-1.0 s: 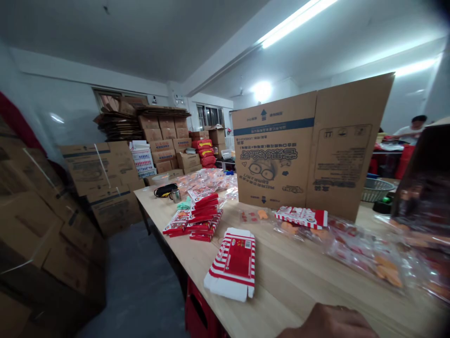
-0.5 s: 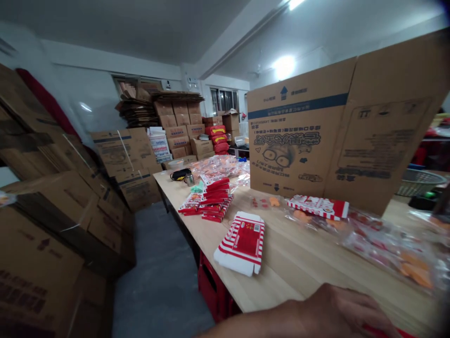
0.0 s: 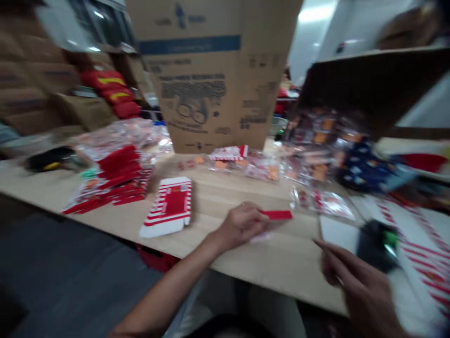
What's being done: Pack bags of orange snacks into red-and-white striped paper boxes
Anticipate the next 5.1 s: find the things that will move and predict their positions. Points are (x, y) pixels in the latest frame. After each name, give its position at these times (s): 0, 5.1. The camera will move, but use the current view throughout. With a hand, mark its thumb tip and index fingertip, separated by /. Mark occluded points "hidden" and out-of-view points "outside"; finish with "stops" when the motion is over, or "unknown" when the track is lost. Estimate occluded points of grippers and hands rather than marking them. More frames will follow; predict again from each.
red-and-white striped paper box: (267, 222) (219, 199)
left hand: (266, 225)/(268, 222) (212, 199)/(216, 197)

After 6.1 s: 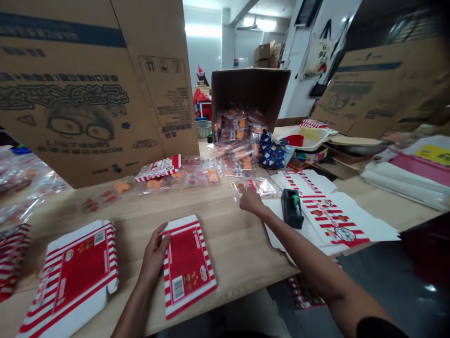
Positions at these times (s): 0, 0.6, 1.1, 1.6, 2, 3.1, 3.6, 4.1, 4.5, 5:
red-and-white striped paper box: (187, 264) (195, 266) (209, 288) (205, 303) (208, 308) hidden (131, 285) (165, 246) (174, 245) (165, 249)
clear bag of orange snacks: (255, 188) (253, 176) (212, 209) (197, 197) (212, 223) hidden (170, 231) (170, 205) (175, 210) (175, 220)
left hand: (172, 232)/(166, 222) (174, 230)/(174, 231) (186, 246)/(190, 237) (179, 259)/(186, 245) (183, 264)/(190, 261) unknown
right hand: (243, 202)/(241, 188) (239, 178)/(238, 175) (215, 193)/(215, 191) (214, 189)/(213, 186) (211, 198)/(213, 201) unknown

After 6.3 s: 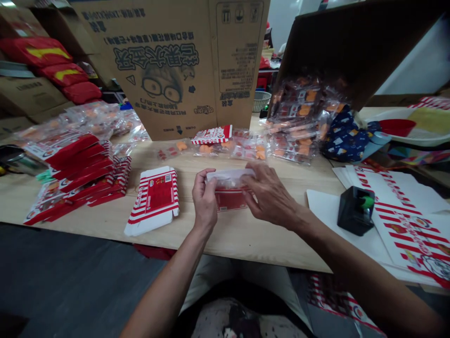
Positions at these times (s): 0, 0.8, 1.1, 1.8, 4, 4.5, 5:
red-and-white striped paper box: (231, 192) (236, 188) (232, 190) (227, 190) hidden (269, 198) (269, 198)
right hand: (248, 191)/(241, 185) (253, 181)/(250, 185) (251, 182)/(252, 184) (250, 180)/(242, 176) (361, 217)/(357, 204) (376, 219)/(382, 221) unknown

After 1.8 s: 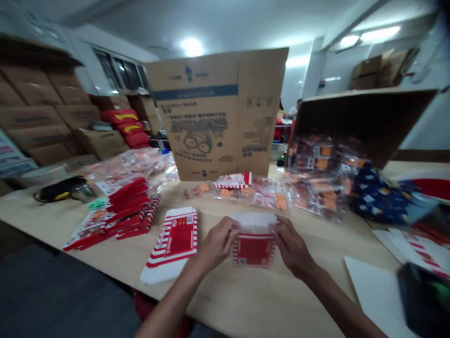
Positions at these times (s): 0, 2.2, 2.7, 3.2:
red-and-white striped paper box: (253, 243) hidden (299, 261) (299, 260)
right hand: (276, 235)/(268, 230) (433, 310)/(420, 287) outside unknown

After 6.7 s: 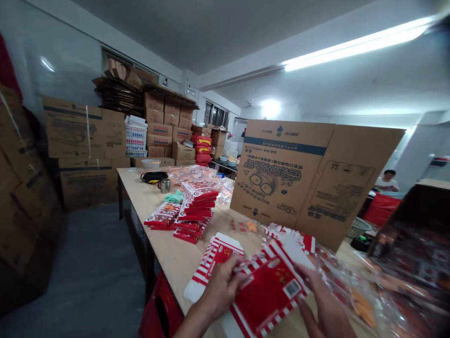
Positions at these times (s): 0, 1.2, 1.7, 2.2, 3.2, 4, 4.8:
red-and-white striped paper box: (266, 289) outside (352, 334) outside outside outside outside
left hand: (240, 271)/(242, 268) (296, 313)/(308, 307) (323, 337)/(328, 332) (348, 336)/(350, 331) outside outside outside

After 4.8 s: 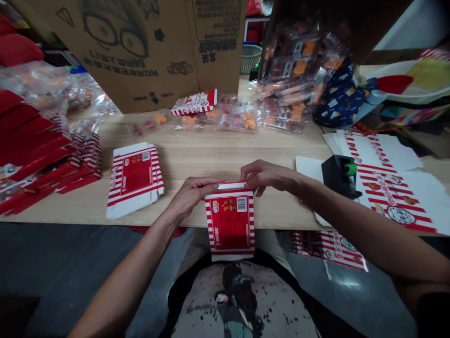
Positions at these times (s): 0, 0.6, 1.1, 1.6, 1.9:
red-and-white striped paper box: (231, 222) (234, 213) (242, 190) (249, 167) (247, 168)
left hand: (222, 187)/(225, 181) (233, 190)/(235, 182) unknown
right hand: (246, 188)/(245, 187) (255, 186)/(250, 187) (358, 181)/(358, 184) (351, 196)/(358, 205) (304, 185)/(296, 182)

